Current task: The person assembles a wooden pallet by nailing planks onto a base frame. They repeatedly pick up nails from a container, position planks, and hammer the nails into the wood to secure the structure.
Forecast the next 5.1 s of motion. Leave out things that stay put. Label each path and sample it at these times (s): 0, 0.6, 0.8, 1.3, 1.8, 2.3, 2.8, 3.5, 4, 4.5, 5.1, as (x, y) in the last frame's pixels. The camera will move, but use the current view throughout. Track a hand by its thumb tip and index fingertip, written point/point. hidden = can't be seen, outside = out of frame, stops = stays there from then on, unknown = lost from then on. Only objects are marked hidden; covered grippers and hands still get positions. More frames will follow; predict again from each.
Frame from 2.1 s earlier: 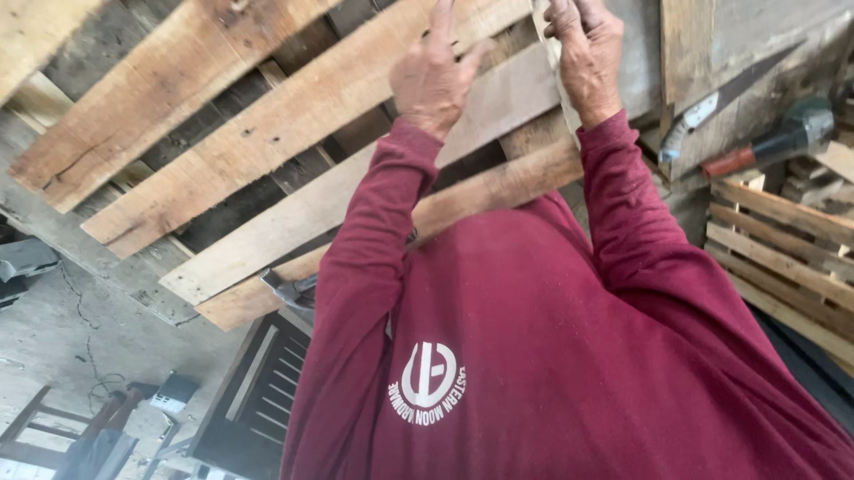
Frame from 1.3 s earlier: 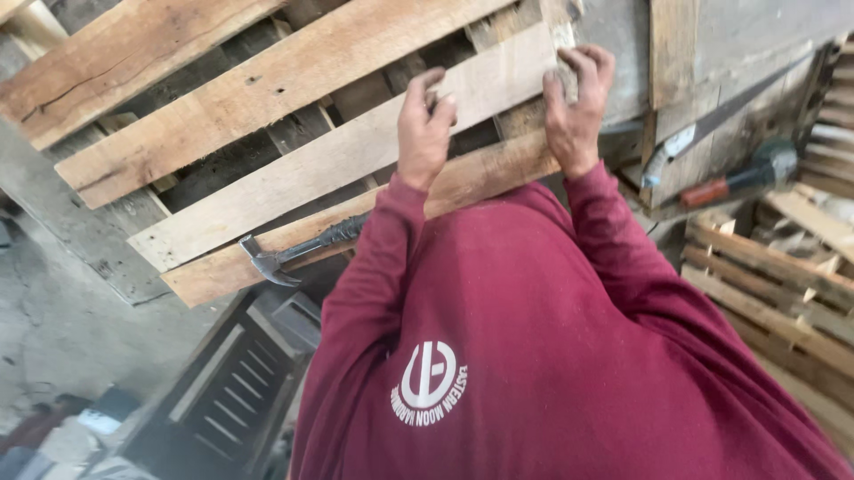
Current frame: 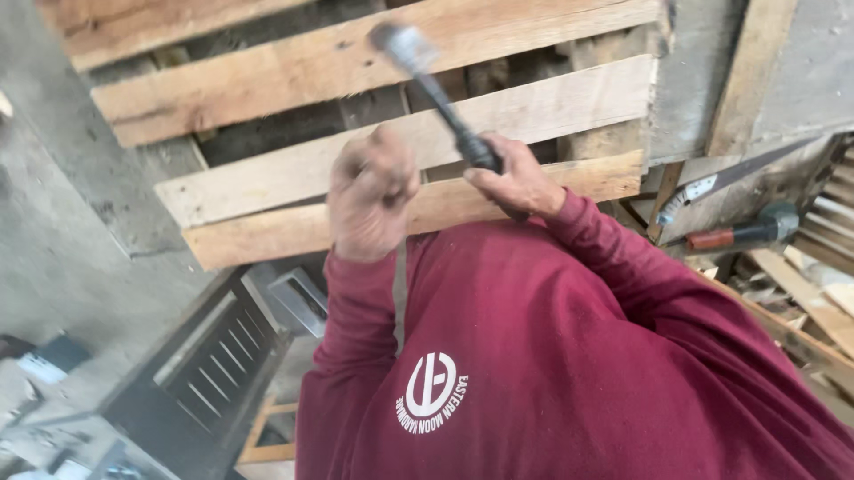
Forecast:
claw hammer with black grip: (443, 104) (708, 31) (681, 35) outside outside outside outside outside outside outside outside
left hand: (373, 172)/(383, 187) outside outside outside outside outside outside outside outside outside outside
right hand: (469, 177)/(466, 152) (646, 122)/(651, 117) (636, 115)/(640, 110) (669, 83)/(665, 98) outside (805, 71)/(775, 70) (680, 63)/(674, 82) (657, 13)/(651, 36) (648, 17)/(649, 35) outside outside/(670, 20)

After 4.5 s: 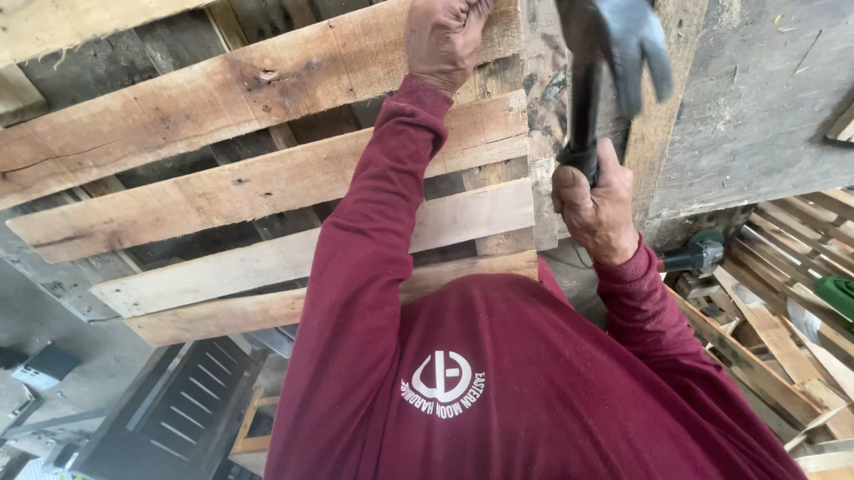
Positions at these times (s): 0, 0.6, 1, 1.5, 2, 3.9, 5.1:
claw hammer with black grip: (584, 107) (560, 106) (547, 100) (562, 106) (642, 140) (545, 251) (534, 242)
left hand: outside/(486, 9) outside outside outside outside/(419, 12) (482, 115)/(481, 129) (522, 155)/(505, 163)
right hand: (562, 162)/(566, 160) (554, 171)/(553, 177) (543, 166)/(545, 172) (553, 161)/(550, 166) (568, 172)/(560, 168) (525, 287)/(521, 289) (514, 278)/(510, 283)

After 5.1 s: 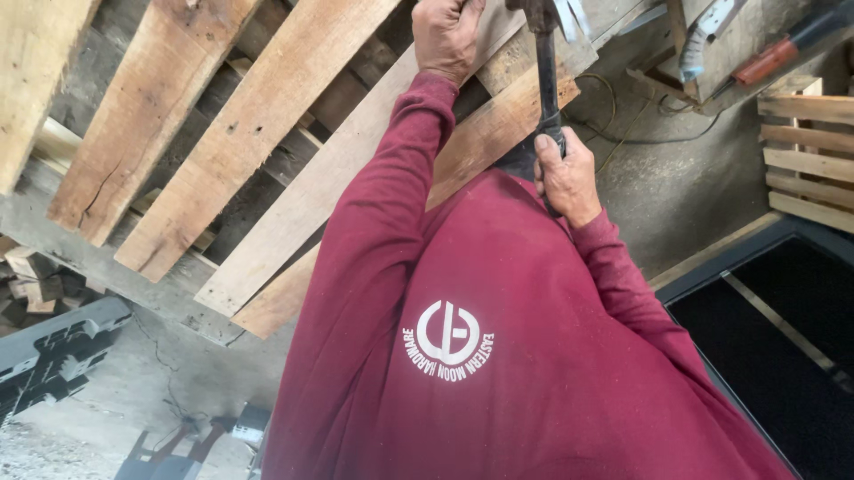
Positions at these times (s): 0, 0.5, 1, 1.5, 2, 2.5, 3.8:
claw hammer with black grip: (547, 83) (553, 63) (553, 68) (564, 63) (592, 15) (575, 13) (537, 21)
left hand: outside/(474, 10) outside (495, 53)/outside (500, 51)/outside (413, 15)/outside (414, 6)/outside (353, 133)/(334, 127)
right hand: (540, 135)/(543, 147) (547, 127)/(551, 137) (548, 134)/(552, 147) (561, 129)/(561, 136) (596, 73)/(591, 87) (575, 77)/(579, 91) (583, 57)/(585, 4)

